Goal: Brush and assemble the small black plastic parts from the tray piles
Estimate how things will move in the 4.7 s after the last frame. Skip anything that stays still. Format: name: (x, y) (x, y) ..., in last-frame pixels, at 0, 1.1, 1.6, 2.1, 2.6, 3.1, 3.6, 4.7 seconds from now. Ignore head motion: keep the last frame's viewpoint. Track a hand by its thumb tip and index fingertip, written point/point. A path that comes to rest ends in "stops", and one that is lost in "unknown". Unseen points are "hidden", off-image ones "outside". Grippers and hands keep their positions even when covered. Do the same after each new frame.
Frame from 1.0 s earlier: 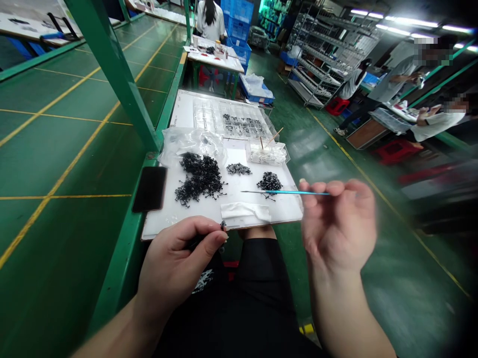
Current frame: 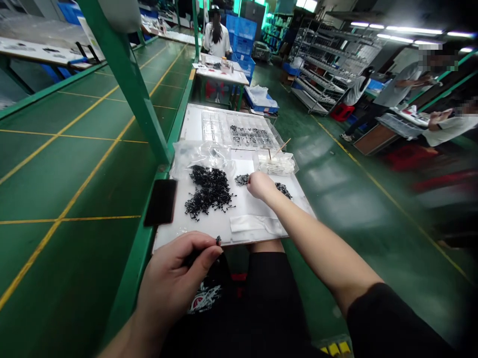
small black plastic part: (219, 241) (234, 248) (255, 242) (298, 206) hidden hidden hidden hidden
left hand: (214, 245)/(216, 248) (228, 256)/(236, 260) (249, 242)/(249, 247) (250, 227)/(244, 224) (252, 223)/(250, 218) (200, 219)/(203, 209) (218, 220)/(219, 217) (257, 246)/(256, 253)
right hand: (246, 187)/(249, 186) (232, 252)/(231, 247) (263, 240)/(261, 245) (296, 208)/(298, 212) (282, 189)/(285, 188) unknown

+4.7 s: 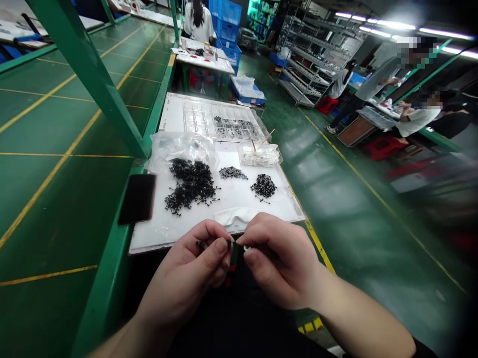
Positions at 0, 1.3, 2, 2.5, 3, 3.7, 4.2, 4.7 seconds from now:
thin blue brush: hidden hidden (254, 213) (250, 215) (268, 221) hidden hidden hidden
small black plastic part: (232, 244) (233, 242) (229, 224) (226, 225) (232, 235) (241, 248) (244, 255) hidden
left hand: (229, 236)/(229, 243) (228, 246)/(233, 245) (226, 230)/(228, 230) (225, 229)/(226, 229) (228, 245)/(231, 244) (226, 259)/(242, 258) (233, 260)/(243, 253) (228, 240)/(228, 255)
right hand: (247, 256)/(240, 255) (239, 235)/(245, 246) (340, 191)/(338, 201) (335, 194)/(332, 205) (285, 230)/(285, 220) (236, 257)/(229, 245) (248, 257)/(268, 263) (233, 274)/(235, 264)

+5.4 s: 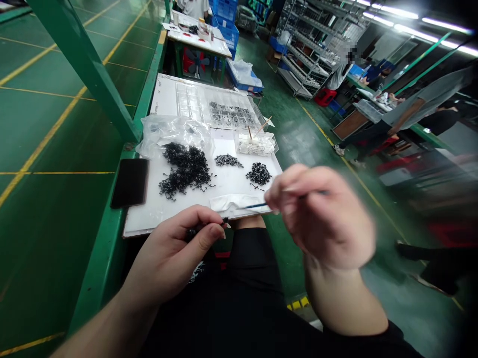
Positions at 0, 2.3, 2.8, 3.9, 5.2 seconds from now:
small black plastic part: (225, 221) (186, 210) (205, 214) (222, 226) hidden
left hand: (220, 222)/(221, 229) (187, 210)/(185, 216) (201, 216)/(203, 223) (215, 235)/(222, 239) (196, 211)/(199, 199)
right hand: (306, 193)/(295, 193) (217, 164)/(222, 162) (231, 174)/(224, 174) (224, 232)/(224, 228) (242, 185)/(239, 180)

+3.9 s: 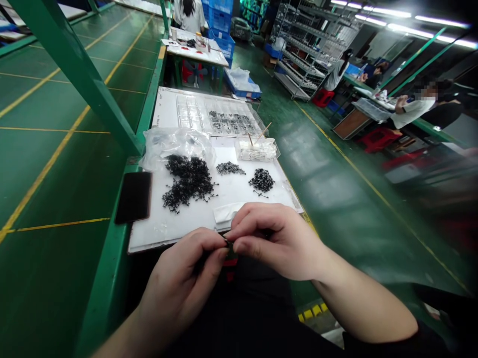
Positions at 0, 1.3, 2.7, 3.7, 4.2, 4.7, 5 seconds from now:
left hand: (221, 251)/(229, 256) (201, 223)/(203, 210) (230, 241)/(232, 245) (221, 236)/(226, 241) (204, 227)/(207, 233) (201, 225)/(202, 231) (205, 229)/(207, 233)
right hand: (230, 251)/(230, 246) (245, 194)/(243, 189) (239, 244)/(232, 246) (223, 217)/(230, 209) (226, 174)/(229, 170) (228, 179)/(230, 175) (232, 197)/(235, 196)

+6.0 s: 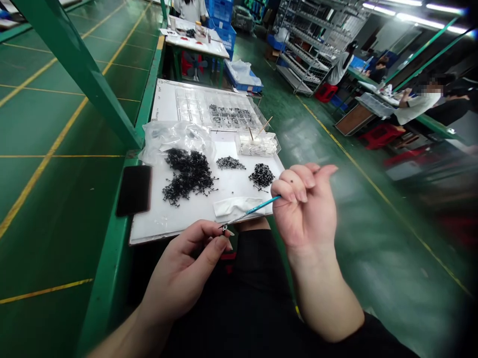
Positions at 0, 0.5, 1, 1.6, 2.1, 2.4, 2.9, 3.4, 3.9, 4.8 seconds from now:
thin blue brush: (255, 209) (280, 191) hidden hidden hidden hidden hidden hidden hidden (262, 204)
left hand: (224, 236)/(224, 238) (223, 235)/(226, 240) (222, 243)/(231, 242) (221, 246)/(234, 247) (215, 239)/(223, 240) (219, 225)/(221, 223) (224, 235)/(222, 212) (226, 233)/(222, 218) (213, 229)/(211, 236) (215, 233)/(215, 238)
right hand: (351, 147)/(312, 180) (365, 145)/(359, 162) (246, 235)/(237, 233) (228, 240)/(226, 229) (231, 236)/(234, 236) (215, 249)/(220, 251) (228, 238)/(220, 240) (229, 242)/(221, 239) (237, 191)/(237, 192) (352, 159)/(348, 170)

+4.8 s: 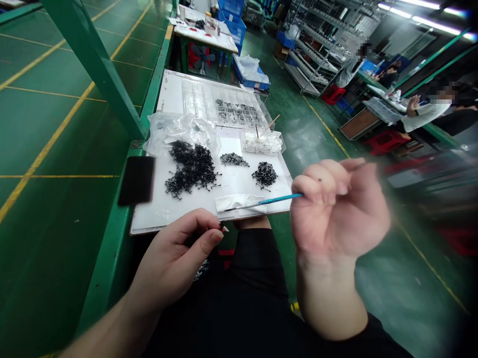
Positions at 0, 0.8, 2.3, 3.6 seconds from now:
small black plastic part: (222, 228) (217, 222) (264, 178) hidden
left hand: (219, 227)/(219, 233) (217, 225)/(218, 231) (206, 213)/(203, 220) (225, 224)/(224, 213)
right hand: (367, 159)/(364, 171) (377, 154)/(371, 168) (264, 179)/(263, 183) (227, 216)/(229, 225)

